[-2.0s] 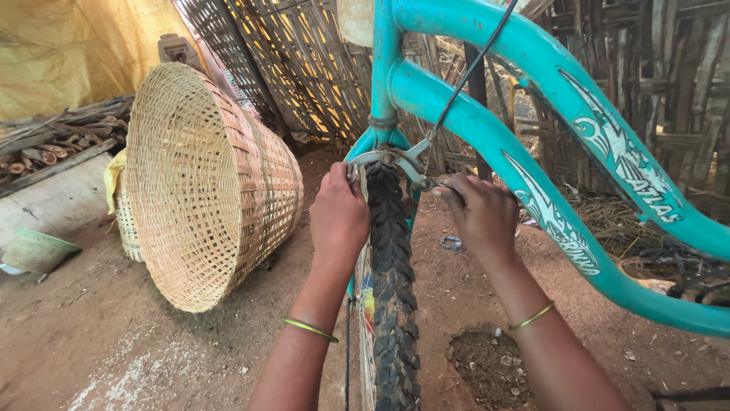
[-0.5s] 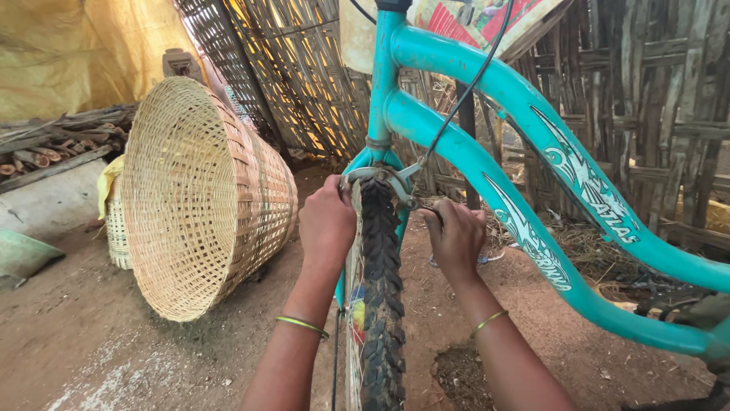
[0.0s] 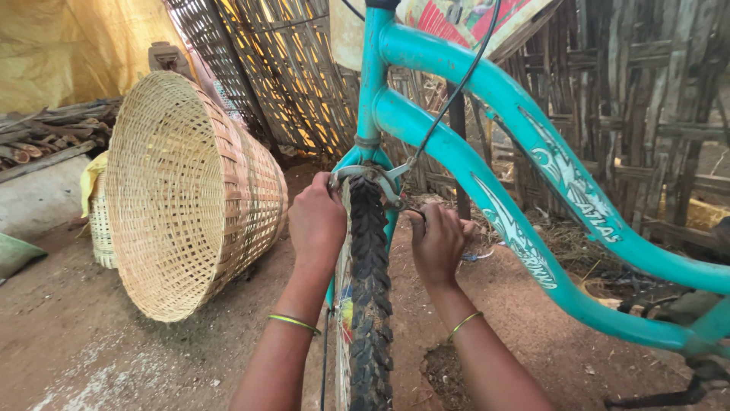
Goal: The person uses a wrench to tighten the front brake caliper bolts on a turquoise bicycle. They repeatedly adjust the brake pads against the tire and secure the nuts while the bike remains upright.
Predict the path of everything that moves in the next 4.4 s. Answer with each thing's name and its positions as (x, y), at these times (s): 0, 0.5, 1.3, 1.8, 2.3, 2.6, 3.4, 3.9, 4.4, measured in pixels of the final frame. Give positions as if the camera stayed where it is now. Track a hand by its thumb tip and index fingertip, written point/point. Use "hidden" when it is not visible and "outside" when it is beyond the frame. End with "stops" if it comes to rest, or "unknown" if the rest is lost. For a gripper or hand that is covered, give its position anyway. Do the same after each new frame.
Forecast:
small silver wrench: (332, 188) (279, 187) (296, 229) (315, 225) (317, 220) (318, 216) (298, 222) (323, 223) (319, 216)
left hand: (331, 186)/(330, 181) (288, 193)/(285, 200) (290, 243)/(296, 255) (313, 244)/(309, 249) (314, 238)/(314, 234) (307, 229)/(310, 210) (292, 233)/(287, 240) (321, 239)/(310, 229) (309, 223)/(311, 214)

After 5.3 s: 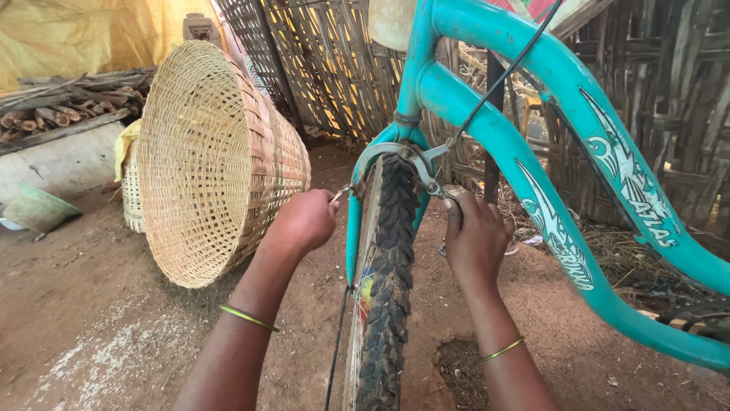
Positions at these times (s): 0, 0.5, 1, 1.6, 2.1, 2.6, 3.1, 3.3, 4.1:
small silver wrench: (336, 198) (352, 191) (344, 197) (334, 204) (330, 194) (355, 194) (354, 195) (355, 195) (326, 195)
left hand: (335, 204)/(330, 211) (345, 208)/(343, 202) (263, 135)/(272, 121) (330, 209)/(323, 219) (320, 197)/(325, 197) (343, 213)/(342, 217) (338, 212)/(334, 217) (350, 210)/(335, 194) (322, 202)/(327, 207)

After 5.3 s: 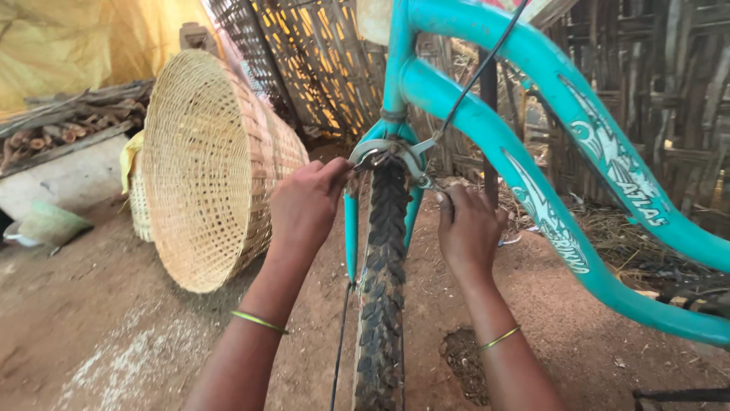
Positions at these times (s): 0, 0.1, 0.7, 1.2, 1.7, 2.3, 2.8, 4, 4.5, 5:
small silver wrench: (352, 167) (352, 165) (365, 161) (385, 165) (377, 131) (365, 164) (385, 163) (363, 148) (348, 122) (294, 95)
left hand: (350, 174)/(345, 169) (346, 172)/(345, 163) (368, 162)/(361, 161) (382, 170)/(372, 178) (378, 156)/(378, 142) (371, 169)/(366, 162) (384, 166)/(374, 173) (350, 157)/(382, 139) (362, 126)/(352, 117) (308, 105)/(314, 83)

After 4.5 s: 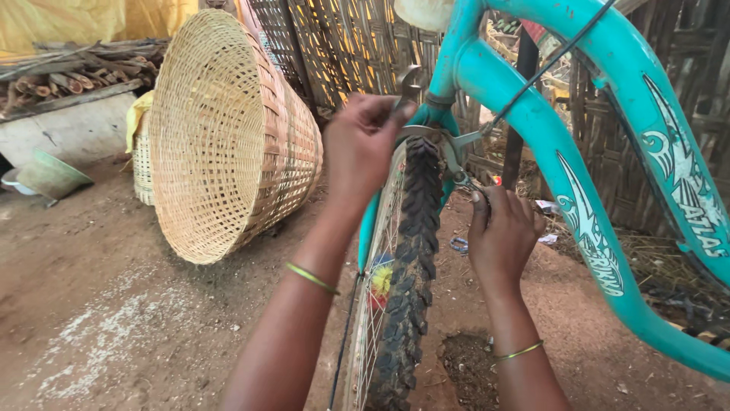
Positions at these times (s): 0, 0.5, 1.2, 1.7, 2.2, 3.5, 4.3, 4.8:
small silver wrench: (399, 103) (362, 64) (358, 93) (364, 157) (403, 134) (335, 137) (371, 157) (366, 150)
left hand: (415, 109)/(404, 98) (380, 76)/(383, 52) (383, 125)/(374, 94) (397, 148)/(396, 130) (405, 151)/(423, 130) (361, 141)/(357, 145) (388, 156)/(378, 143) (385, 151)/(378, 153)

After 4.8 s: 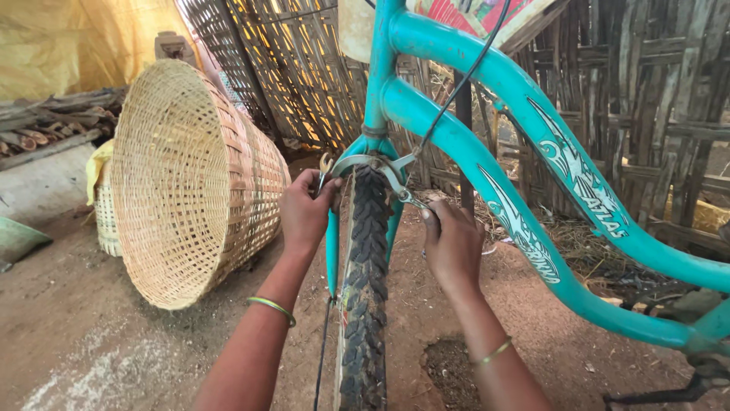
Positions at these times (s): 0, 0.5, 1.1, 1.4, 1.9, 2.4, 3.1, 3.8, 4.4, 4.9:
dark steel wrench: (424, 207) (423, 212) (430, 200) (430, 205) (440, 216) (441, 229) (439, 209) (446, 213) (439, 202) (430, 201)
right hand: (426, 210)/(431, 213) (424, 213)/(426, 210) (429, 204)/(431, 196) (431, 210)/(435, 203) (426, 218)/(431, 219) (438, 230)/(440, 228) (433, 210)/(432, 198) (434, 213)/(435, 206) (433, 202)/(432, 193) (416, 203)/(432, 201)

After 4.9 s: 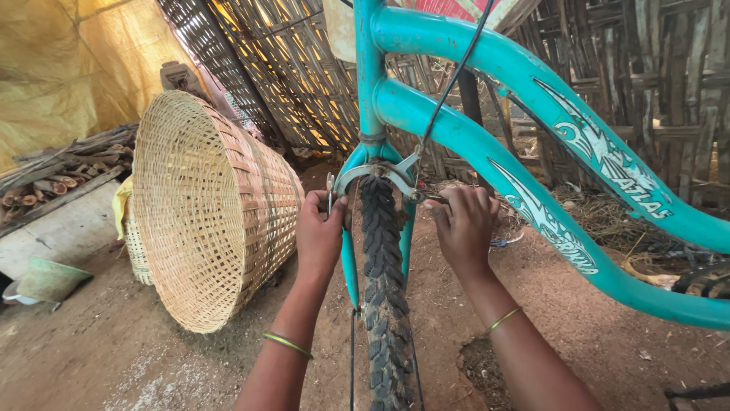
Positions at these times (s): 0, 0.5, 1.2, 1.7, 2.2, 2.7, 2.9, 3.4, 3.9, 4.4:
dark steel wrench: (438, 200) (434, 202) (434, 206) (432, 204) (436, 209) (609, 171) (477, 181) (455, 220) (444, 211) (445, 206)
right hand: (423, 205)/(441, 199) (415, 208)/(447, 205) (414, 213)/(442, 218) (419, 211)/(443, 219) (428, 215)/(446, 220) (588, 187)/(560, 209) (484, 192)/(473, 196) (447, 220)/(441, 209) (438, 216)/(435, 201) (433, 210)/(431, 196)

